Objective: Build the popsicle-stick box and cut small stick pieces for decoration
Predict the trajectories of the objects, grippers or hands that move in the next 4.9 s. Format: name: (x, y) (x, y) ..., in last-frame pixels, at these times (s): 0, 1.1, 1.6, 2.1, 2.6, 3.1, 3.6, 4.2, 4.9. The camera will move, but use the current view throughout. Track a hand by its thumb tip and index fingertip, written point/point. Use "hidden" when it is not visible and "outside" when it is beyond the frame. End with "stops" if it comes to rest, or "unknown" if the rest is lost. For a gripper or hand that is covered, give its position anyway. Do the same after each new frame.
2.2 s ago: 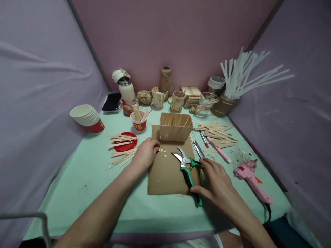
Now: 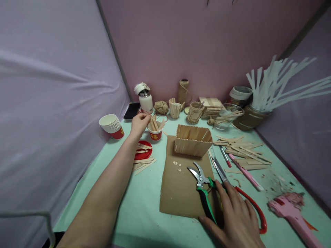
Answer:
green-handled pruning shears: (204, 185) (219, 201) (208, 203) (194, 203) (194, 202) stops
wooden popsicle stick: (153, 123) (170, 176) (177, 188) (178, 196) (179, 196) (178, 196) (178, 197) (178, 197) (177, 202)
left hand: (150, 117)/(151, 119) (173, 156)/(173, 157) (182, 174)/(182, 175) (184, 182)/(182, 183) (185, 182)/(183, 184) (185, 182)/(183, 184) (185, 183)/(183, 185) (186, 183)/(183, 187) (188, 184)/(181, 189)
right hand: (205, 208)/(217, 180) (226, 232)/(229, 196) (220, 241)/(205, 199) outside/(195, 197) outside/(194, 197) (208, 247)/(192, 198) (211, 247)/(192, 199) (211, 245)/(192, 200) (208, 233)/(191, 214)

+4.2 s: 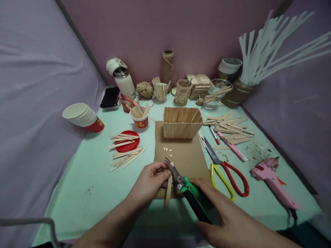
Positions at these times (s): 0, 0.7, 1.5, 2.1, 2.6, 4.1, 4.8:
green-handled pruning shears: (185, 187) (186, 187) (185, 185) (184, 184) (188, 189) (181, 184) (212, 187)
wooden popsicle stick: (169, 185) (169, 190) (169, 190) (166, 189) (160, 192) (167, 203) hidden
left hand: (177, 170)/(174, 173) (178, 170)/(173, 175) (179, 170)/(173, 174) (176, 170)/(169, 172) (169, 175)/(165, 176) (189, 207)/(186, 205) (165, 160)/(166, 165)
right hand: (204, 224)/(184, 185) (201, 216)/(184, 199) (198, 213)/(185, 200) (196, 212)/(185, 199) (203, 219)/(188, 203) (186, 229)/(198, 173) (209, 217)/(209, 175)

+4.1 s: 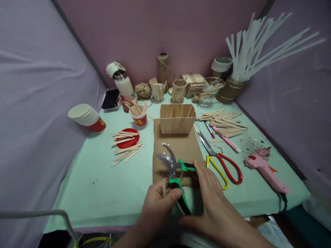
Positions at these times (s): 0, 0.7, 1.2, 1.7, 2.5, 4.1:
green-handled pruning shears: (177, 173) (206, 174) (205, 174) (205, 176) (200, 179) (187, 183)
wooden popsicle stick: (164, 189) hidden hidden (147, 156) (155, 156) (169, 181)
left hand: (184, 191)/(181, 190) (163, 153)/(164, 158) (159, 150)/(160, 154) (152, 147)/(156, 142) (156, 153)/(163, 151) (172, 165)/(175, 173)
right hand: (183, 213)/(193, 162) (203, 199)/(203, 164) (201, 199)/(200, 162) (204, 203)/(201, 164) (202, 214)/(192, 169) (202, 217)/(186, 176)

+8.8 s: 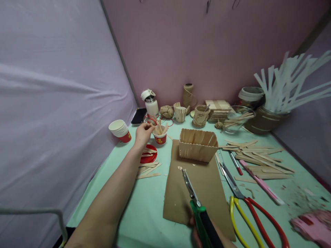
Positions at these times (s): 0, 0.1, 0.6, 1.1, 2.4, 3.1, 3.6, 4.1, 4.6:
green-handled pruning shears: (198, 208) (198, 208) (198, 209) (198, 210) (202, 209) (203, 209) (202, 208) (204, 208) (206, 208)
wooden popsicle stick: hidden hidden (160, 127) (152, 113) (186, 202) (187, 203) (186, 205) (184, 209) (184, 214)
left hand: (155, 126)/(153, 127) (154, 126)/(154, 127) (159, 120)/(160, 120) (146, 97)/(146, 98) (191, 188)/(189, 187) (191, 189)/(190, 188) (192, 190)/(190, 192) (195, 191)/(189, 194) (197, 197)/(189, 196)

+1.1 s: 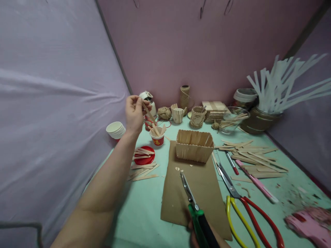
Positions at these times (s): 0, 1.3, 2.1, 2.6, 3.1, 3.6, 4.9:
green-handled pruning shears: (196, 211) (199, 209) (199, 209) (199, 208) (201, 208) (202, 208) (226, 198)
wooden popsicle stick: (149, 115) (183, 203) (184, 204) (183, 207) (181, 210) (182, 215) (196, 226)
left hand: (143, 100)/(143, 100) (188, 189)/(186, 188) (188, 190)/(187, 189) (189, 191)/(187, 193) (191, 192)/(186, 195) (194, 198)/(187, 197) (204, 232)/(204, 221)
right hand: (188, 229)/(180, 226) outside/(195, 206) outside/(196, 209) outside/(201, 226) unknown

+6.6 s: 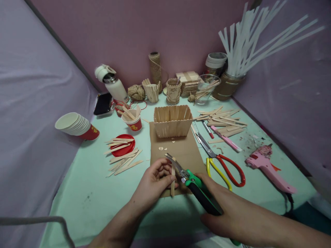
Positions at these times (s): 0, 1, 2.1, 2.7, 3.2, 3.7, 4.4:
green-handled pruning shears: (190, 180) (190, 181) (189, 179) (190, 177) (209, 174) (211, 185) (207, 179)
wooden popsicle stick: (173, 177) (173, 178) (173, 180) (171, 183) (167, 172) (141, 159) hidden
left hand: (179, 175)/(174, 165) (179, 175)/(174, 166) (179, 176)/(173, 166) (179, 179)/(175, 168) (172, 169)/(167, 158) (143, 158)/(145, 154) (113, 118)/(113, 118)
right hand: (209, 218)/(186, 186) (209, 220)/(186, 185) (210, 212)/(191, 193) (204, 209)/(189, 190) (213, 214)/(190, 182) (202, 181)/(172, 181) (202, 177)/(184, 181)

